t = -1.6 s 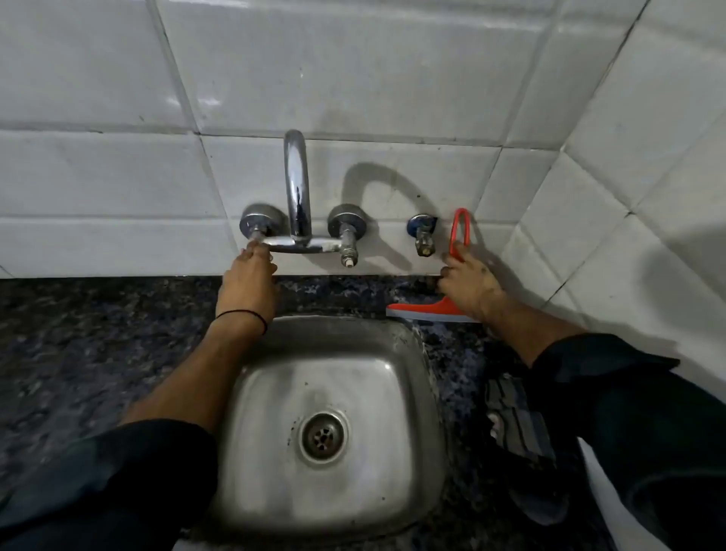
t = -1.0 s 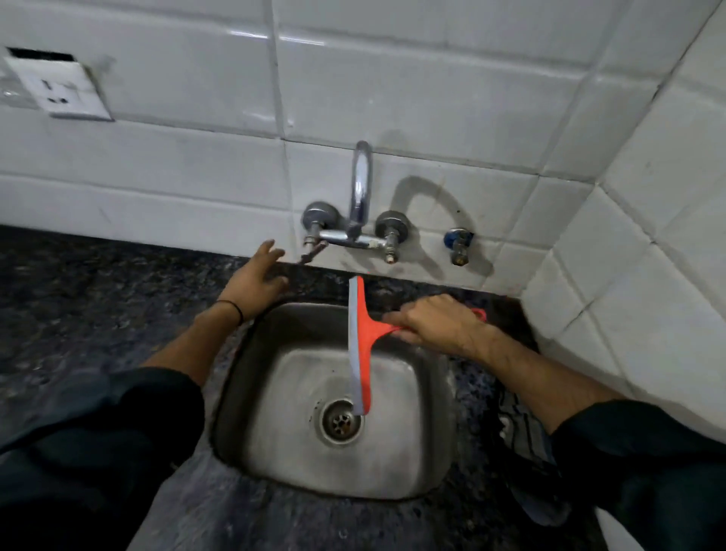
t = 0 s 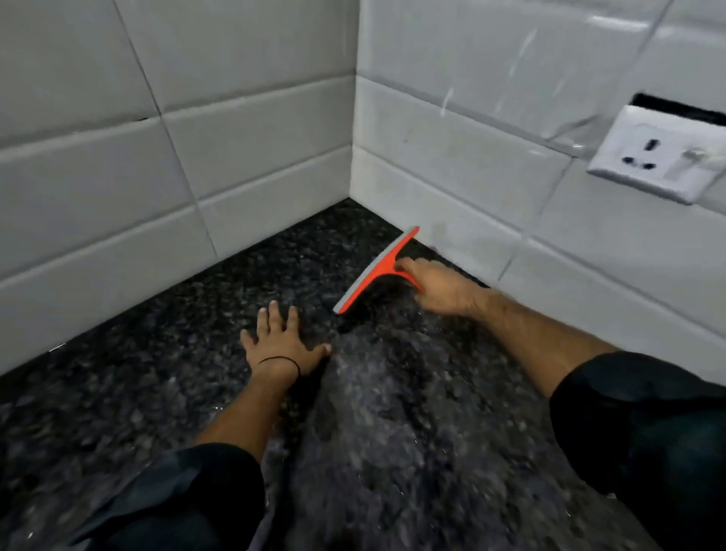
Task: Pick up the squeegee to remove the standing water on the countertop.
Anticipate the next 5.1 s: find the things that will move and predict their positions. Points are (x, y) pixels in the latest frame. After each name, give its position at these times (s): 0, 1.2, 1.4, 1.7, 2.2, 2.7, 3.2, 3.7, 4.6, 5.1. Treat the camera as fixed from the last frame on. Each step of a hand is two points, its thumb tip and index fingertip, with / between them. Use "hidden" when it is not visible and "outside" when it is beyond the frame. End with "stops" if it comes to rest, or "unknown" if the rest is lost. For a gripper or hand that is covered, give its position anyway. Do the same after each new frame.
orange squeegee: (388, 266) (431, 294) (478, 332) (407, 280) (247, 248) (368, 330) (354, 332) (80, 341) (400, 399) outside
left hand: (332, 344)/(290, 306) (327, 350)/(289, 295) (325, 340)/(291, 302) (277, 348)/(240, 320) (264, 367)/(229, 323) (238, 367)/(217, 330) (159, 463)/(122, 435) outside outside outside
right hand: (416, 298)/(399, 266) (456, 310)/(439, 296) (507, 349)/(487, 334) (427, 295)/(411, 287) (267, 258)/(260, 251) (396, 348)/(374, 331) (386, 352)/(355, 337) (113, 342)/(111, 331) (444, 410)/(395, 402) (41, 464)/outside

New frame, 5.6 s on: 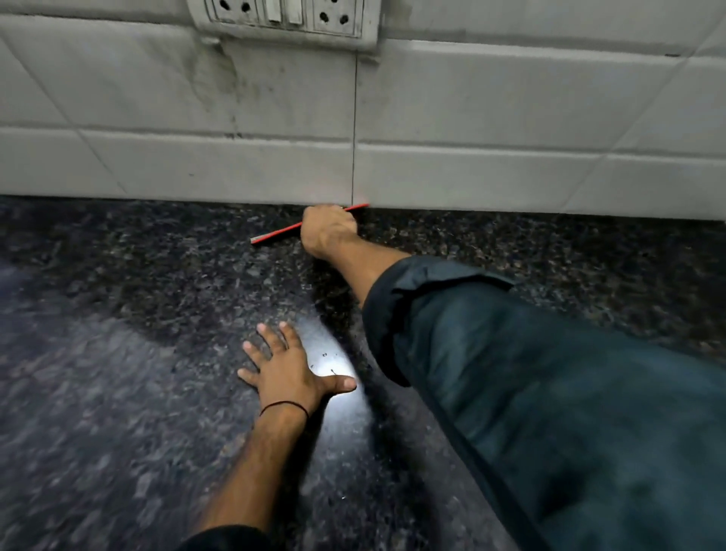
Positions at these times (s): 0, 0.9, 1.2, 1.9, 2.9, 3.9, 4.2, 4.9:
orange squeegee: (299, 225) (648, 438) (652, 380) (435, 233) outside outside outside (583, 436)
left hand: (356, 380)/(280, 321) (437, 444)/(392, 373) (494, 429)/(443, 353) (493, 411)/(448, 333) (620, 455)/(575, 371) (668, 451)/(632, 363) (668, 452)/(633, 377) (402, 488)/(360, 435)
right hand: (318, 227)/(316, 221) (710, 459)/(668, 431) outside/(675, 376) (458, 236)/(447, 230) outside outside outside (637, 484)/(591, 433)

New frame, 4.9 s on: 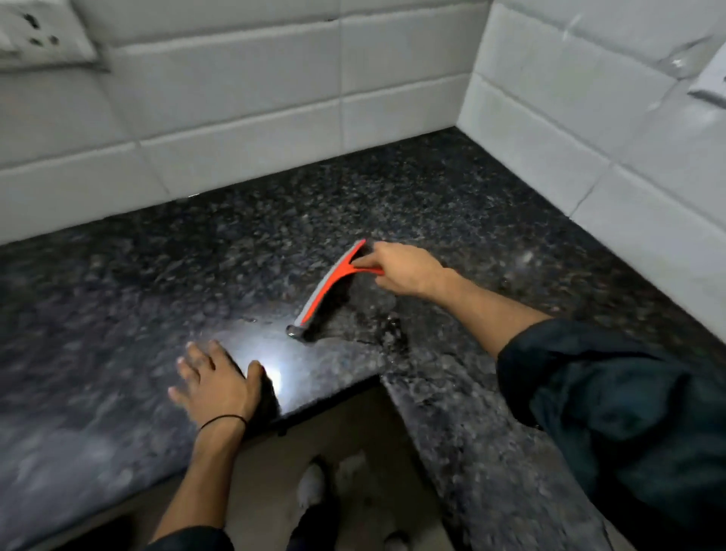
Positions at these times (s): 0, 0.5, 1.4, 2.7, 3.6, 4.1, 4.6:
orange squeegee: (344, 268) (191, 275) (522, 365) (450, 229) (686, 311) (522, 199) (605, 272)
left hand: (252, 364)/(210, 346) (219, 379)/(163, 377) (404, 357)/(387, 324) (441, 352)/(406, 296) (533, 372)/(508, 308) (528, 369)/(513, 304) (533, 371)/(517, 303)
right hand: (379, 280)/(351, 266) (218, 276)/(206, 275) (582, 362)/(530, 355) (475, 228)/(453, 226) outside/(686, 315) (552, 208)/(526, 197) (628, 282)/(622, 280)

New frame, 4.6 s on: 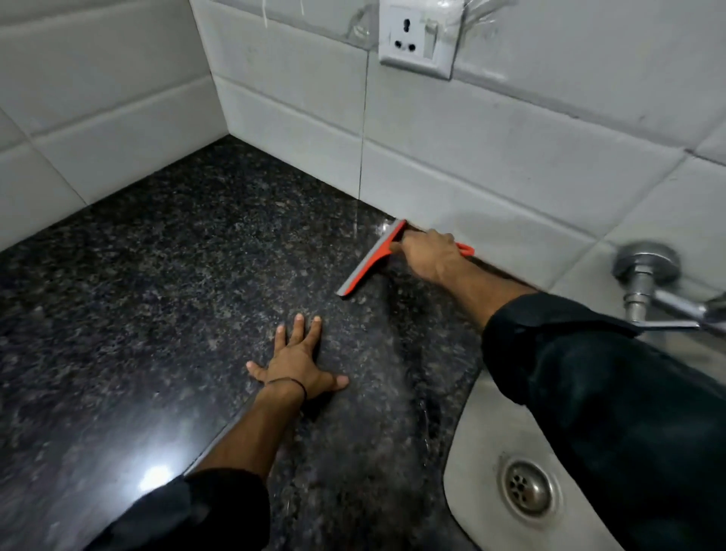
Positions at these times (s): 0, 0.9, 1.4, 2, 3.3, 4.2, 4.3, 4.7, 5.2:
orange squeegee: (383, 249) (414, 369) (215, 454) (480, 462) (557, 400) (581, 440) (584, 474) outside outside
left hand: (350, 378)/(319, 312) (246, 451)/(219, 414) (160, 515)/(143, 474) (298, 473)/(281, 431) (425, 465)/(381, 389) (425, 474)/(379, 387) (424, 473)/(379, 391) (424, 484)/(414, 441) (520, 531)/(521, 487)
right hand: (402, 252)/(401, 249) (458, 397)/(437, 369) (253, 430)/(211, 442) (553, 461)/(481, 446) (632, 443)/(572, 393) (614, 482)/(611, 469) (624, 526)/(617, 513) outside outside

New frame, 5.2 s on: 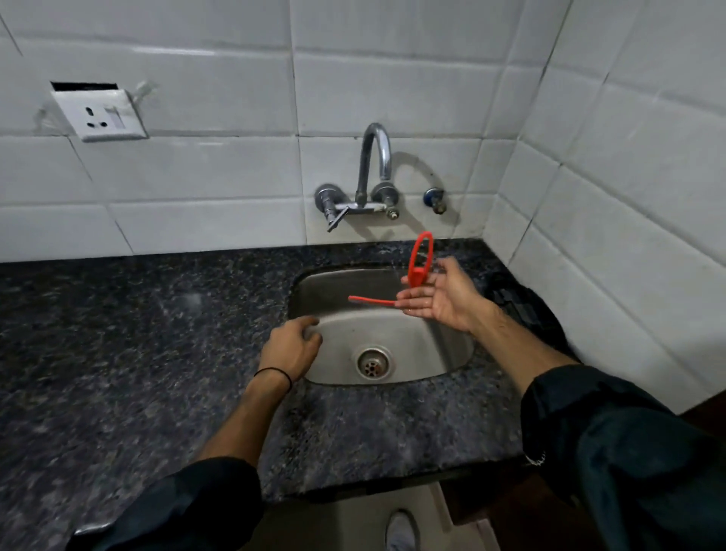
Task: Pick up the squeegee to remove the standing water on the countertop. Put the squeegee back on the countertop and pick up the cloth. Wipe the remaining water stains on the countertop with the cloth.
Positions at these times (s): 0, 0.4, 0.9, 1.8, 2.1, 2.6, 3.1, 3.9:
orange squeegee: (416, 282) (453, 248) (464, 235) (458, 245) (458, 245) (458, 245) (458, 245) hidden
dark checked cloth: (516, 300) (516, 300) (516, 300) (516, 300) (509, 310) (509, 299) (476, 269) (59, 283)
left hand: (318, 335)/(316, 323) (372, 275)/(371, 261) (407, 230)/(395, 196) (404, 232)/(394, 200) (450, 264)/(440, 237) (490, 325)/(478, 302) (446, 306)/(445, 309) outside
right hand: (432, 259)/(401, 285) (462, 214)/(449, 230) (467, 205)/(460, 219) (485, 224)/(487, 235) (509, 290)/(508, 278) (506, 316)/(497, 295) (481, 276)/(468, 260) (43, 274)/(18, 268)

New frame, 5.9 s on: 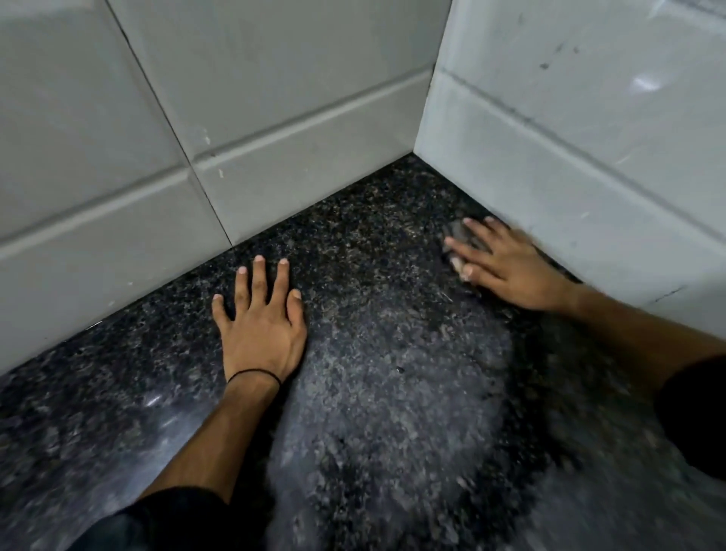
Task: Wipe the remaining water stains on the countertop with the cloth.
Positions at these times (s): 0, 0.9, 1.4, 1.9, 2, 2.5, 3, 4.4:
dark checked cloth: (471, 250) (484, 398) (390, 315) (356, 323) (351, 320) (289, 313) (266, 340) outside
left hand: (291, 292)/(280, 259) (373, 407)/(359, 357) (360, 410)/(341, 359) (421, 308)/(395, 271) (413, 317)/(390, 279) (337, 327)/(329, 285) (308, 362)/(309, 321) outside
right hand: (464, 268)/(448, 238) (464, 432)/(453, 376) (368, 328)/(370, 291) (445, 309)/(445, 286) (445, 311)/(444, 287) (379, 345)/(386, 307) (379, 355)/(385, 315) outside/(535, 506)

